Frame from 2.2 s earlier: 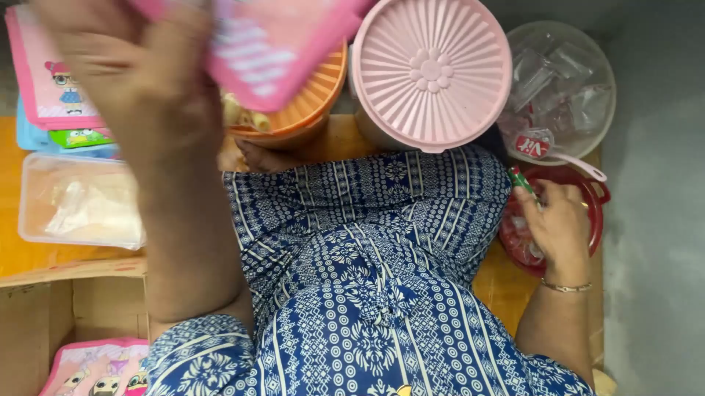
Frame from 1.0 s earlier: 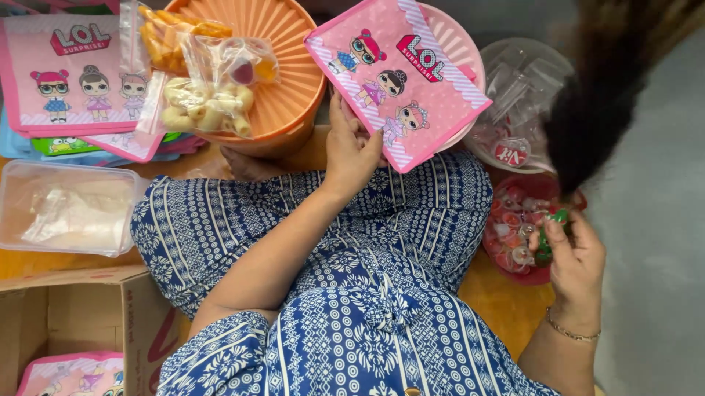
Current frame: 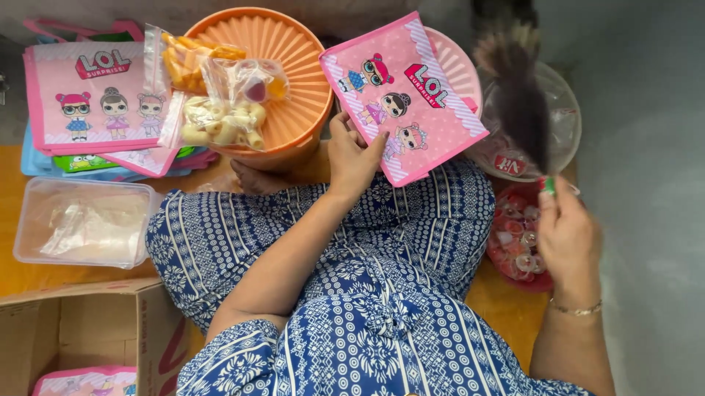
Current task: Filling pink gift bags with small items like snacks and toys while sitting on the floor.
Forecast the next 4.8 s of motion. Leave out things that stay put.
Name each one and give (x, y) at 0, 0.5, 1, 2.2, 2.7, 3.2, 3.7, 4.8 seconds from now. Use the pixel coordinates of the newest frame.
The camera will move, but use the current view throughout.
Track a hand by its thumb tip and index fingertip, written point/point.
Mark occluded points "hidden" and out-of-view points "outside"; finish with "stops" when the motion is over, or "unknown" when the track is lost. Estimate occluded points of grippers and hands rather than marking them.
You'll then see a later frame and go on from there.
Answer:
pink LOL Surprise gift bag: (404, 97) (415, 63) (415, 81) (434, 81) (406, 97) (407, 96) (418, 95) (389, 88)
feather duster with green handle: (518, 88) (602, 83) (558, 79) (429, 107) (444, 92) (461, 95) (564, 100) (585, 73)
left hand: (381, 136)/(348, 113) (405, 49)/(409, 38) (425, 162)/(416, 130) (401, 186)/(411, 146) (405, 191)/(414, 139) (399, 159)/(391, 137) (373, 152)/(377, 151) (365, 149)/(325, 122)
right hand: (548, 198)/(556, 178) (594, 205)/(597, 191) (560, 219)/(577, 194) (527, 228)/(534, 201) (542, 218)/(547, 199) (546, 221)/(554, 202) (607, 226)/(622, 213) (585, 204)/(597, 191)

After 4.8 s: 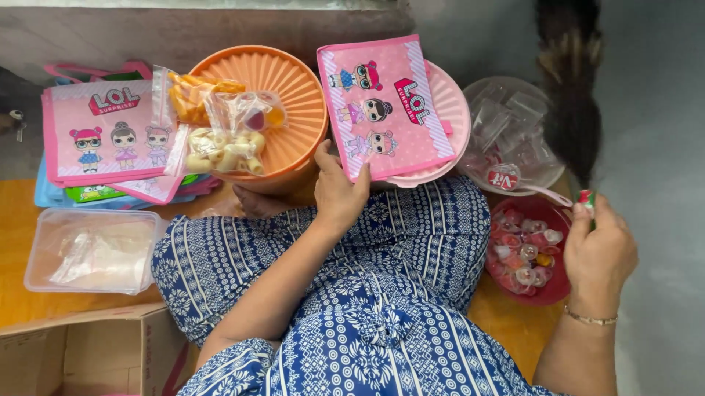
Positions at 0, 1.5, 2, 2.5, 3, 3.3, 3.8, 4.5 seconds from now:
pink LOL Surprise gift bag: (383, 108) (399, 107) (400, 98) (398, 98) (395, 105) (398, 102) (399, 105) (394, 108)
feather duster with green handle: (571, 82) (530, 145) (473, 203) (470, 200) (518, 155) (515, 158) (504, 151) (476, 160)
left hand: (364, 166)/(324, 143) (380, 137)/(378, 128) (412, 162)/(394, 149) (396, 165)/(393, 141) (378, 96)/(372, 76) (357, 95)/(345, 54) (356, 72)/(355, 44) (371, 61)/(371, 47)
right hand: (584, 209)/(594, 195) (562, 253)/(568, 243) (551, 268)/(547, 241) (553, 264)/(547, 237) (558, 232)/(569, 220) (553, 242)/(564, 232) (541, 234)/(550, 222) (522, 247)/(524, 226)

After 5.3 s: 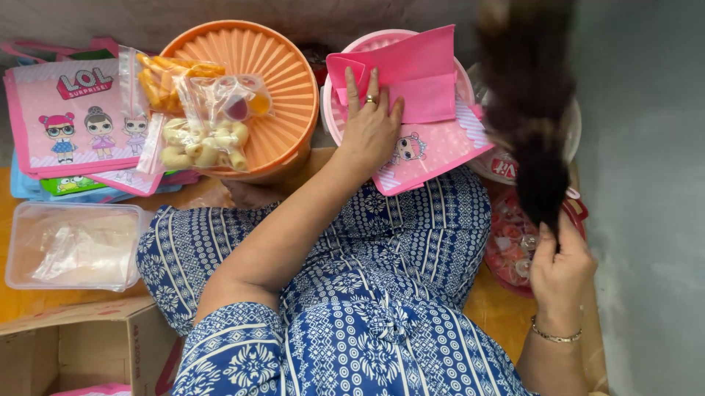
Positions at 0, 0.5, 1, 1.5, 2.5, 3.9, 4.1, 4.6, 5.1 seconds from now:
pink LOL Surprise gift bag: (410, 108) (410, 107) (401, 118) (420, 101) (411, 89) (436, 42) (468, 50) (466, 122) (443, 127)
feather duster with green handle: (531, 116) (556, 89) (467, 106) (548, 111) (606, 151) (503, 128) (600, 113) (619, 95) (597, 112)
left hand: (396, 119)/(397, 95) (384, 126)/(394, 98) (369, 127)/(373, 101) (354, 92)/(353, 42) (372, 108)/(374, 133) (384, 77)/(394, 57) (381, 121)/(388, 88) (379, 170)/(394, 151) (415, 101)/(414, 93)
right hand: (548, 232)/(553, 207) (570, 173)/(578, 145) (521, 210)/(517, 173) (559, 215)/(571, 189) (591, 244)/(597, 228) (534, 180)/(538, 172) (571, 172)/(575, 176) (520, 170)/(533, 156) (471, 176)/(480, 177)

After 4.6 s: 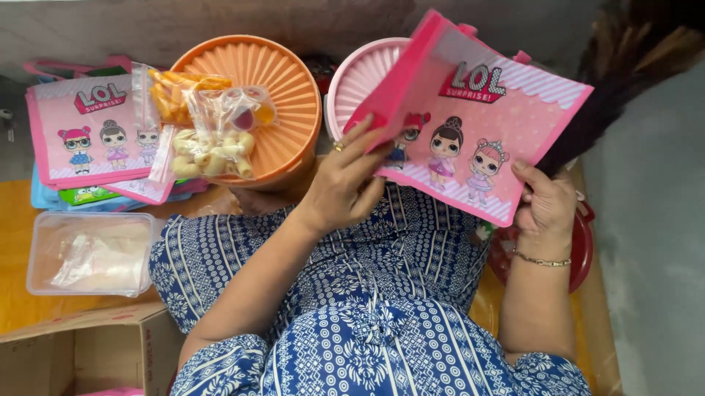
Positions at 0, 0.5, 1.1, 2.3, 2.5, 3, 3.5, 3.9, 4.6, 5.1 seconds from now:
pink LOL Surprise gift bag: (463, 123) (439, 130) (401, 155) (413, 104) (408, 104) (413, 144) (440, 126) (449, 133) (418, 122) (429, 127)
feather duster with green handle: (617, 88) (592, 106) (528, 111) (597, 104) (613, 114) (468, 101) (659, 194) (592, 116) (573, 114) (517, 108)
left hand: (378, 174)/(392, 155) (410, 106)/(409, 98) (437, 111)/(429, 130) (405, 92)/(389, 104) (421, 121)/(414, 124) (416, 112)/(409, 120) (388, 128)/(394, 120) (394, 173)/(397, 141) (307, 76)/(311, 71) (392, 142)/(397, 134)
right hand: (522, 168)/(534, 153) (470, 176)/(480, 176) (434, 222)/(435, 238) (506, 167)/(515, 175) (498, 166)/(509, 170) (450, 188)/(451, 194) (617, 230)/(604, 199) (529, 198)/(536, 189) (511, 203)/(515, 206) (481, 208)/(490, 201)

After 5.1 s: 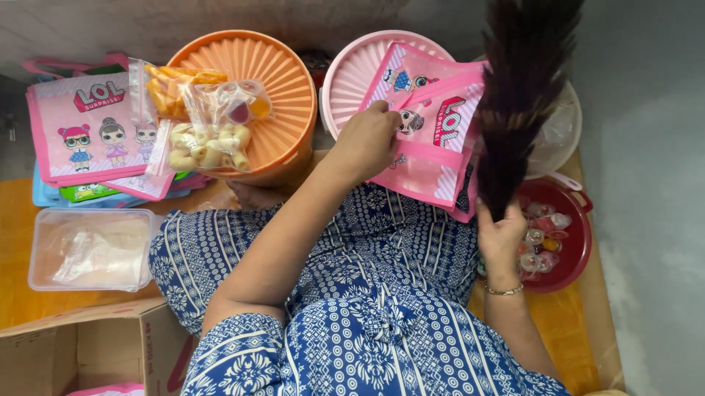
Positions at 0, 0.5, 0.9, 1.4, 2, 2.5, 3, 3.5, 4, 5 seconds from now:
pink LOL Surprise gift bag: (427, 123) (380, 107) (410, 61) (423, 27) (590, 111) (558, 59) (557, 66) (571, 92) (610, 125) (564, 94)
feather duster with green handle: (515, 105) (474, 106) (525, 103) (443, 172) (476, 262) (487, 221) (520, 187) (497, 223) (475, 257) (501, 206)
left hand: (390, 137)/(395, 130) (427, 149)/(415, 134) (401, 106)/(404, 94) (413, 79)/(427, 39) (537, 185)/(538, 180) (553, 134)/(595, 103) (521, 143)/(530, 121) (540, 180)/(547, 177) (543, 178)/(545, 179) (509, 161)/(517, 144)
right hand: (478, 205)/(488, 198) (459, 204)/(466, 200) (497, 204)/(492, 218) (468, 238)/(469, 239) (512, 210)/(497, 222) (472, 219)/(473, 213) (491, 209)/(499, 197) (489, 209)/(485, 204) (516, 198)/(491, 212) (484, 216)/(478, 221)

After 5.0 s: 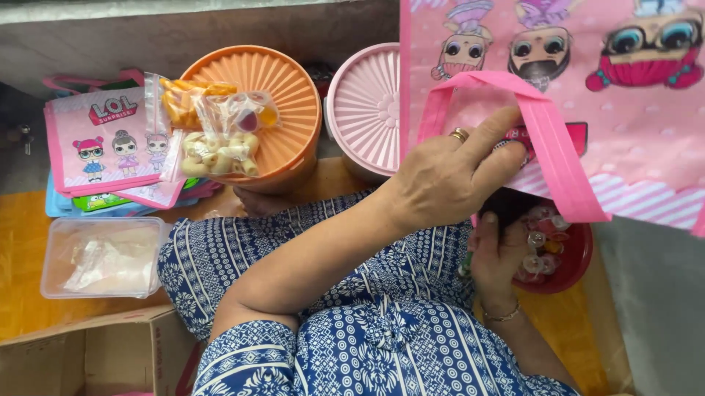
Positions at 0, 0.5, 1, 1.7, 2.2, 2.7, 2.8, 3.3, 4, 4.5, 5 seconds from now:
pink LOL Surprise gift bag: (562, 93) (502, 57) (595, 118) (368, 52) (386, 90) (383, 96) (382, 97) (376, 104) (307, 246) (320, 253) (320, 244)
feather duster with green handle: (507, 207) (477, 205) (489, 249) (508, 144) (482, 164) (468, 164) (480, 175) (469, 177) (447, 183) stops
left hand: (510, 159)/(518, 143) (488, 138)/(516, 88) (560, 177)/(597, 165) (325, 28)/(336, 21) (331, 72)/outside (353, 91)/(353, 26) (359, 92)/(361, 35) (348, 126)/(355, 71) (229, 212)/(234, 188) (282, 240)/(276, 216) (269, 223)/(284, 217)
right hand: (490, 217)/(484, 222) (471, 221)/(474, 211) (497, 208)/(499, 194) (527, 242)/(527, 237) (497, 191)/(493, 167) (471, 170)/(474, 158) (493, 150)/(493, 143) (379, 193)/(395, 140) (383, 285)/(401, 272) (372, 263)/(394, 258) (383, 250)/(400, 257)

